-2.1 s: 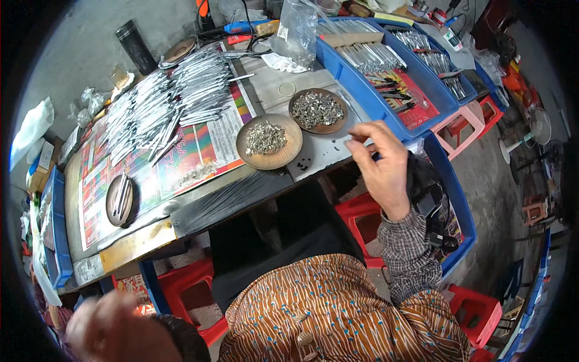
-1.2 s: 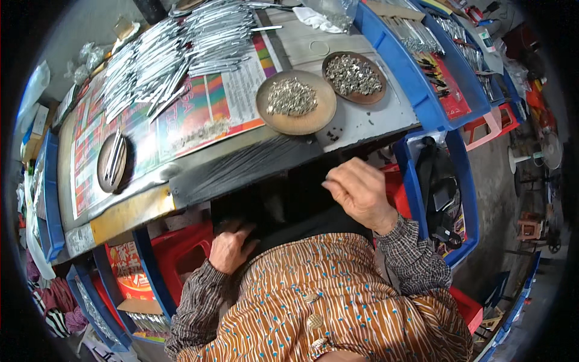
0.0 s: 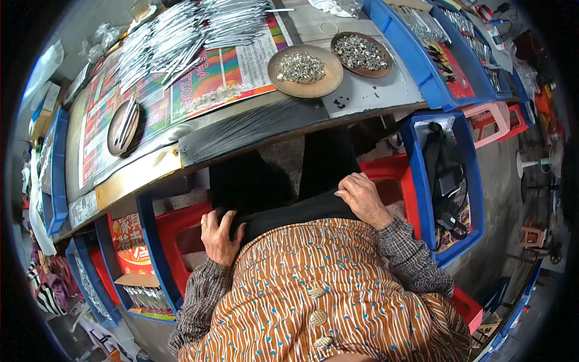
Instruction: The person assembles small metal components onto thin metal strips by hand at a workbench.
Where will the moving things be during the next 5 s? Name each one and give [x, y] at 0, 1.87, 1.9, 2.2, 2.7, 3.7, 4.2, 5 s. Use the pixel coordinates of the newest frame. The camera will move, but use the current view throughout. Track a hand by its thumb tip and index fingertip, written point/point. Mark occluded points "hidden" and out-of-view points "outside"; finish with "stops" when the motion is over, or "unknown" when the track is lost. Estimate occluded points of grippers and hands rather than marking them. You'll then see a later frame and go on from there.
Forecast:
left hand: [239, 225]/[233, 211] [271, 206]/[270, 201] [270, 207]/[269, 202] [267, 187]/[266, 185] [259, 203]/[262, 197] [262, 203]/[265, 194] [196, 129]/[198, 124] [182, 79]/[181, 80]
right hand: [336, 193]/[343, 190] [320, 111]/[328, 78] [319, 112]/[327, 79] [320, 113]/[325, 82] [323, 110]/[323, 92] [325, 111]/[321, 89] [327, 106]/[326, 97] [329, 102]/[333, 94]

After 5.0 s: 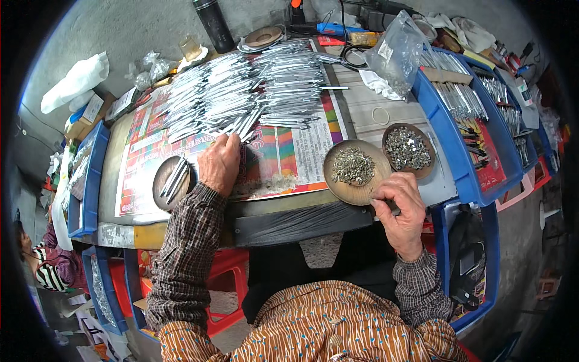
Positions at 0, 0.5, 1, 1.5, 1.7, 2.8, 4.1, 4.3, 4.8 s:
thin silver metal strip: [244, 138] [242, 142] [303, 210] [327, 237] [327, 239] [329, 238] [321, 226] [322, 227] [329, 231]
tiny metal pin: [371, 199] [369, 209] [347, 229] [335, 234] [335, 234] hidden hidden hidden hidden
left hand: [235, 145]/[234, 145] [234, 155]/[233, 147] [294, 223]/[298, 211] [316, 247]/[324, 232] [317, 249]/[324, 233] [318, 253]/[325, 235] [306, 234]/[314, 226] [306, 234]/[315, 226] [312, 241]/[323, 230]
right hand: [374, 201]/[380, 195] [374, 210]/[380, 207] [351, 227]/[357, 224] [341, 236]/[346, 230] [341, 236]/[346, 230] [334, 234]/[337, 231] [408, 182]/[417, 163] [406, 182]/[416, 163] [407, 179]/[412, 168]

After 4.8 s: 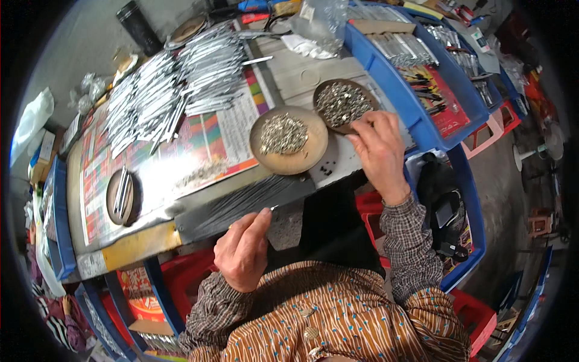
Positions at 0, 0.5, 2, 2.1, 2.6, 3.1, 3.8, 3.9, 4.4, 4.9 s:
thin silver metal strip: [271, 211] [264, 221] [272, 231] [273, 231] [278, 230] [272, 222] [280, 223] [280, 224] [284, 227] hidden
small shiny metal clip: hidden [338, 153] [276, 227] [277, 228] [282, 227] [275, 221] [282, 220] [282, 221] [287, 224] hidden
left hand: [258, 224]/[264, 211] [259, 232]/[258, 218] [266, 241]/[265, 236] [265, 242]/[265, 236] [269, 241]/[269, 234] [267, 234]/[268, 221] [274, 234]/[275, 223] [274, 234]/[277, 223] [273, 238]/[277, 231] [258, 227]/[263, 228]
right hand: [353, 139]/[356, 125] [344, 155]/[347, 148] [281, 232]/[277, 225] [282, 233]/[278, 224] [284, 232]/[281, 226] [283, 228]/[282, 220] [283, 229]/[286, 219] [283, 230]/[288, 217] [293, 228]/[300, 208] [287, 228]/[285, 215]

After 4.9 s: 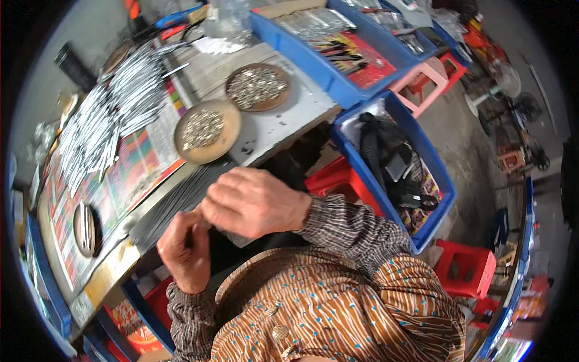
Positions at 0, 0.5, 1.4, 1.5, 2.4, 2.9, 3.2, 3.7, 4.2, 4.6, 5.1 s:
thin silver metal strip: hidden hidden [209, 207] [209, 206] [205, 210] [206, 213] [203, 210] [158, 235] [187, 193] [199, 216] [200, 217]
left hand: [197, 222]/[200, 222] [193, 214]/[192, 219] [205, 219]/[203, 209] [205, 219]/[203, 209] [203, 224]/[203, 214] [205, 227]/[203, 219] [205, 227]/[201, 219] [153, 250]/[153, 238] [183, 209]/[183, 199] [197, 230]/[192, 224] [202, 234]/[194, 227]
right hand: [219, 214]/[211, 202] [209, 216]/[202, 203] [220, 212]/[214, 198] [216, 212]/[213, 197] [199, 224]/[188, 179] [203, 218]/[211, 211] [199, 211]/[209, 208] [204, 203]/[219, 197] [204, 207]/[209, 197] [201, 227]/[203, 213] [199, 218]/[207, 217]

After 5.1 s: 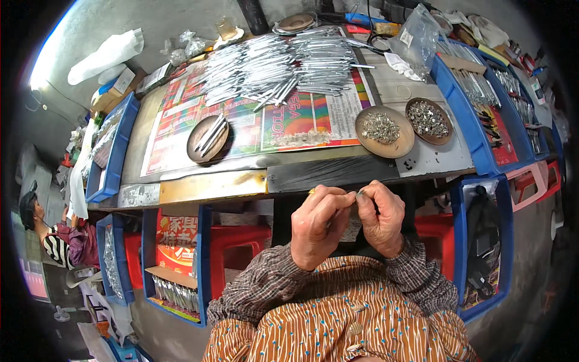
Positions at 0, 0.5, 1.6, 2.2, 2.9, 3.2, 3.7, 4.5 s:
thin silver metal strip: [356, 194] [220, 128] hidden hidden hidden hidden hidden hidden
left hand: [345, 208]/[350, 198] [223, 143]/[224, 140] [241, 130]/[240, 125] [274, 150]/[275, 148] [293, 149]/[294, 145] [292, 149]/[295, 144] [294, 149]/[295, 143] [287, 141]/[289, 137]
right hand: [355, 194]/[362, 197] [367, 186]/[375, 186] [386, 165]/[393, 170] [394, 159]/[396, 154] [381, 164]/[389, 140] [375, 168]/[383, 142] [388, 170]/[398, 145] [397, 167]/[400, 151]

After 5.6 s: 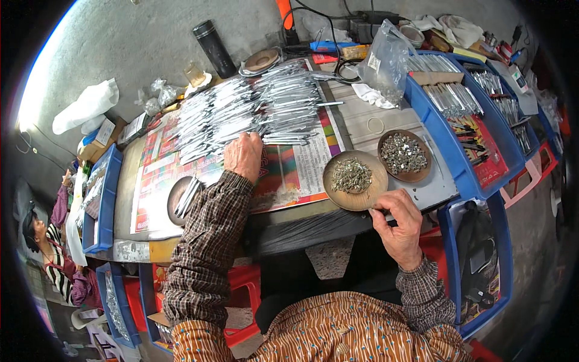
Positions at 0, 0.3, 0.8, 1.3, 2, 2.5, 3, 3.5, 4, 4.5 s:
thin silver metal strip: [251, 143] [254, 140] [299, 212] [329, 248] [328, 246] [327, 249] [336, 246] [347, 239] [317, 224] [317, 223]
tiny metal pin: [369, 209] [371, 213] [346, 227] [335, 239] [333, 240] [332, 241] hidden hidden hidden hidden
left hand: [253, 144]/[251, 144] [245, 152]/[243, 148] [289, 228]/[289, 214] [324, 262]/[326, 247] [322, 262]/[321, 246] [317, 260]/[321, 244] [325, 265]/[330, 247] [333, 250]/[338, 235] [303, 234]/[310, 227] [300, 234]/[306, 228]
right hand: [374, 211]/[379, 203] [376, 215]/[380, 208] [355, 230]/[354, 227] [343, 241]/[341, 232] [339, 242]/[340, 234] [336, 241]/[343, 230] [341, 238]/[342, 223] [344, 241]/[343, 233] [404, 184]/[409, 170] [398, 185]/[407, 169]

